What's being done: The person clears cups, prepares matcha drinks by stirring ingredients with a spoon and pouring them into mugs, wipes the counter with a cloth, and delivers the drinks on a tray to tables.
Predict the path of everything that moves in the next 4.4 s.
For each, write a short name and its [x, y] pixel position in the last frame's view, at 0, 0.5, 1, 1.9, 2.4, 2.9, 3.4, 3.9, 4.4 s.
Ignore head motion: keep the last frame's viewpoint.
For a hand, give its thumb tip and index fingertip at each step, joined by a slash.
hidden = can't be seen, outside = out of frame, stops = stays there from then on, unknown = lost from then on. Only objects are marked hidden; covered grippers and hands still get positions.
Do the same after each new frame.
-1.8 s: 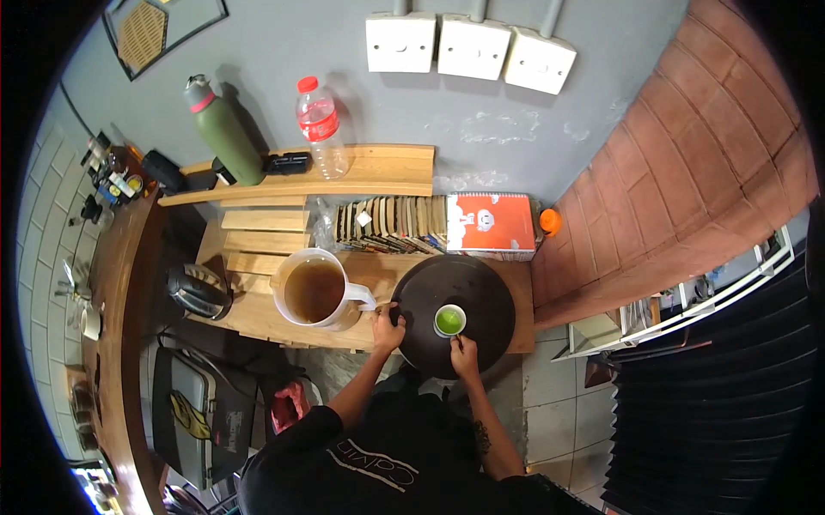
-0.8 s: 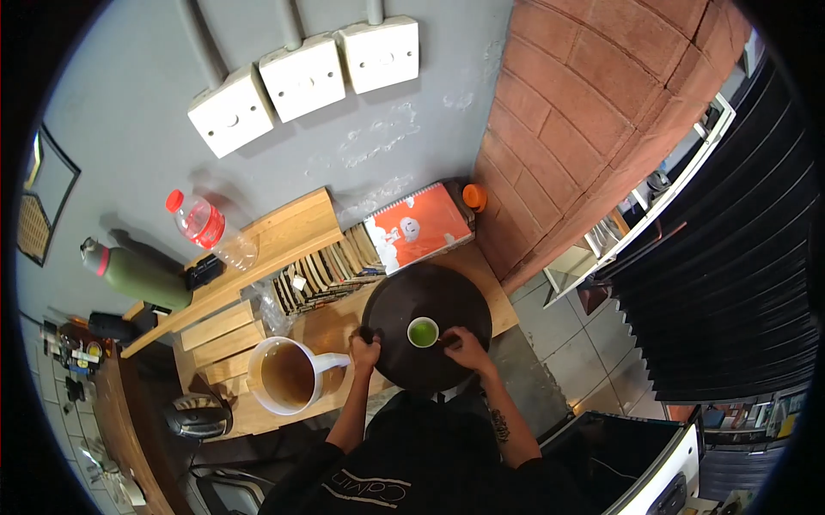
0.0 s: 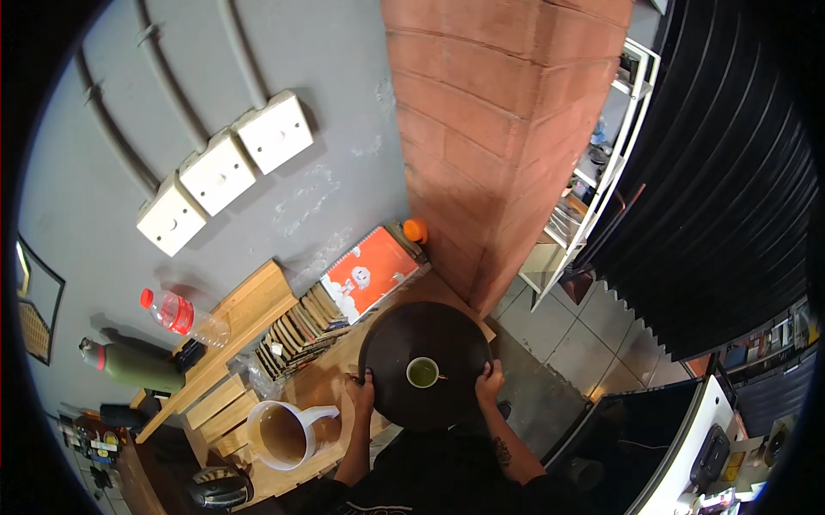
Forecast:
round dark brown serving tray: [425, 366] [525, 368] [638, 344] [710, 308] [742, 325] [754, 354] [764, 375] [766, 417] hidden
white matcha mug with gold handle: [423, 372] [524, 374] [641, 348] [713, 306] [745, 319] [758, 345] [768, 368] [770, 412] hidden
left hand: [368, 371]/[359, 374] [479, 351]/[474, 351] [620, 309]/[609, 309] [709, 270]/[704, 269] [743, 295]/[739, 295] [761, 331]/[757, 334] [772, 362]/[768, 363] [773, 405]/[771, 405] unknown
right hand: [489, 362]/[491, 366] [581, 379]/[580, 385] [665, 375]/[664, 378] [716, 356]/[713, 359] [745, 366]/[741, 366] [750, 386]/[747, 385] [758, 398]/[756, 395] [756, 439]/[756, 434] unknown

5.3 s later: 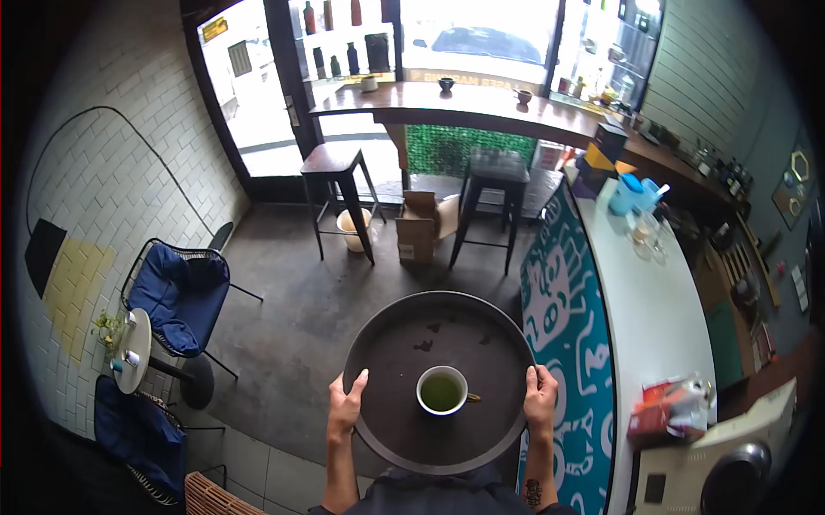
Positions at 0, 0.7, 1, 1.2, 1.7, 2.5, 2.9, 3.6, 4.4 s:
round dark brown serving tray: [440, 381] [420, 197] [422, 156] [425, 134] [432, 118] [431, 118] [431, 117] [432, 117] [442, 113]
white matcha mug with gold handle: [442, 391] [418, 201] [421, 159] [424, 136] [429, 117] [429, 119] [433, 118] [433, 118] [440, 113]
left hand: [364, 370]/[368, 370] [354, 204]/[365, 203] [367, 166]/[373, 170] [376, 143]/[382, 143] [385, 127]/[391, 126] [391, 111]/[393, 114] [391, 113]/[394, 115] [391, 113]/[396, 115] [404, 107]/[411, 109]
right hand: [531, 366]/[526, 376] [484, 185]/[482, 194] [479, 150]/[477, 157] [476, 130]/[474, 136] [474, 109]/[473, 113] [452, 85]/[462, 84] [442, 89]/[452, 82] [439, 89]/[452, 83] [521, 103]/[535, 94]

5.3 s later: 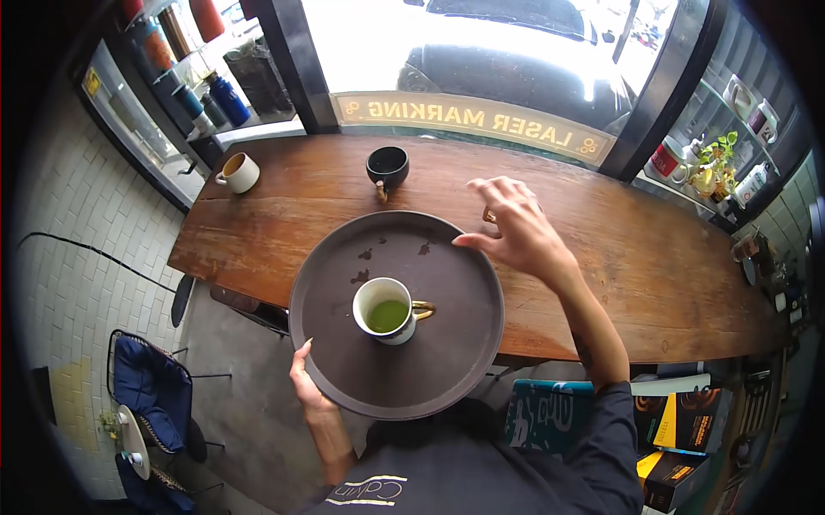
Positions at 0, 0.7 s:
white matcha mug with gold handle: [385, 310] [475, 294]
right hand: [462, 247]/[478, 182] [464, 328]/[472, 256]

